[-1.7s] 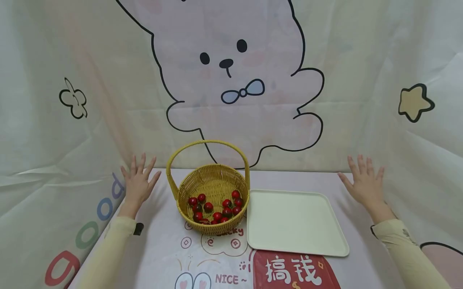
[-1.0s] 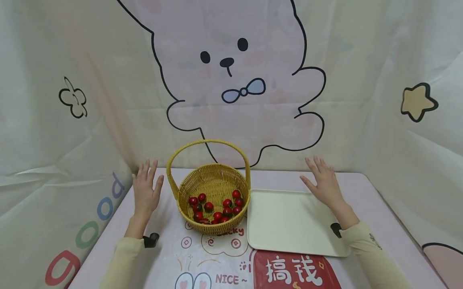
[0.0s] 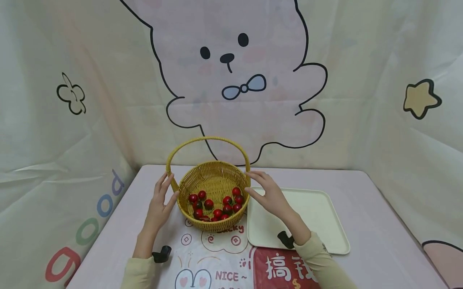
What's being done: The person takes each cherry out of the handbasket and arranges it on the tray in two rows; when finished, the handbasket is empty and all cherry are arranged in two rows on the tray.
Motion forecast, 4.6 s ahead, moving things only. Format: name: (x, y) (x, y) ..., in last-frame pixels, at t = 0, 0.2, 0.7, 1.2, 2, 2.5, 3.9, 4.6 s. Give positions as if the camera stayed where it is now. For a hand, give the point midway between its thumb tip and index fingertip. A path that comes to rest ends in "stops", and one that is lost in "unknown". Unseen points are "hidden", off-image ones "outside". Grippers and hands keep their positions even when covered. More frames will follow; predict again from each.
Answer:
left hand: (177, 185) (181, 187) (187, 192) stops
right hand: (249, 183) (241, 185) (220, 192) (201, 193) (195, 191) (194, 192) (191, 201) (191, 194)

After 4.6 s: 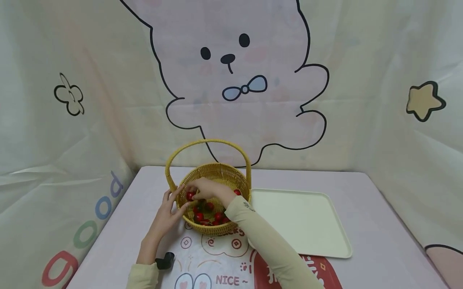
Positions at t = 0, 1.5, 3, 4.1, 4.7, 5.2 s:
red cherry: (191, 196) (221, 192) (259, 194) (259, 199) stops
right hand: (191, 197) (222, 196) (261, 196) (262, 201) stops

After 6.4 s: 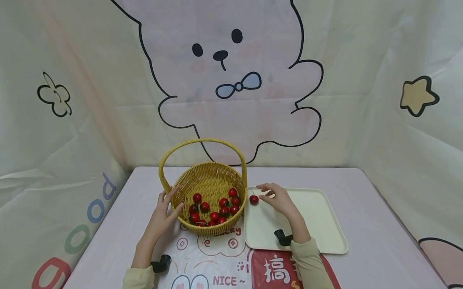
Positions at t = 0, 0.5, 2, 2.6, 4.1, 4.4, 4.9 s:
red cherry: (197, 198) (197, 198) (197, 198) (197, 198) (197, 197) (196, 191) (195, 185)
right hand: (262, 193) (253, 190) (203, 193) (199, 188) (198, 199) (196, 192) (195, 188)

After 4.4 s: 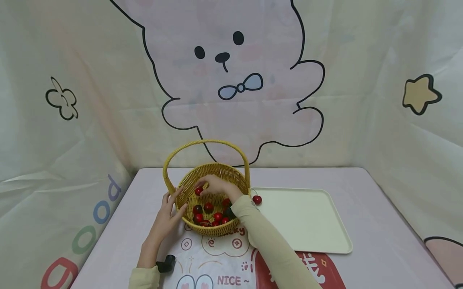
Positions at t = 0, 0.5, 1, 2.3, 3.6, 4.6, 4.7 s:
red cherry: (199, 191) (198, 186) (204, 184) (230, 191) (266, 191) (266, 199) (266, 199)
right hand: (199, 192) (198, 188) (204, 187) (231, 192) (269, 193) (269, 201) (269, 201)

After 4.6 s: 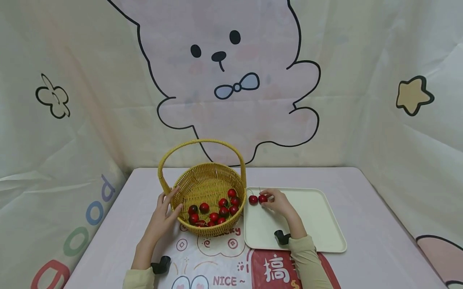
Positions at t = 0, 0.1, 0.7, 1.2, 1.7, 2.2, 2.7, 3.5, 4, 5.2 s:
right hand: (265, 201) (265, 201) (266, 199) (266, 200) (266, 200) (265, 193) (258, 189) (229, 199) (214, 201) (194, 207)

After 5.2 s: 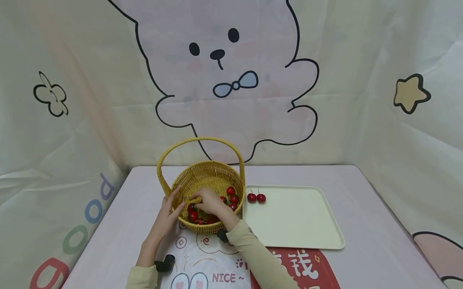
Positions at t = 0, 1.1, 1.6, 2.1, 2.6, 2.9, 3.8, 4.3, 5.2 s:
red cherry with a dark patch: (192, 208) (191, 205) (193, 199) (200, 195) (212, 191) (220, 192) (250, 190) (264, 190) (272, 197)
right hand: (193, 205) (191, 207) (193, 202) (199, 198) (213, 193) (220, 195) (253, 192) (267, 191) (276, 199)

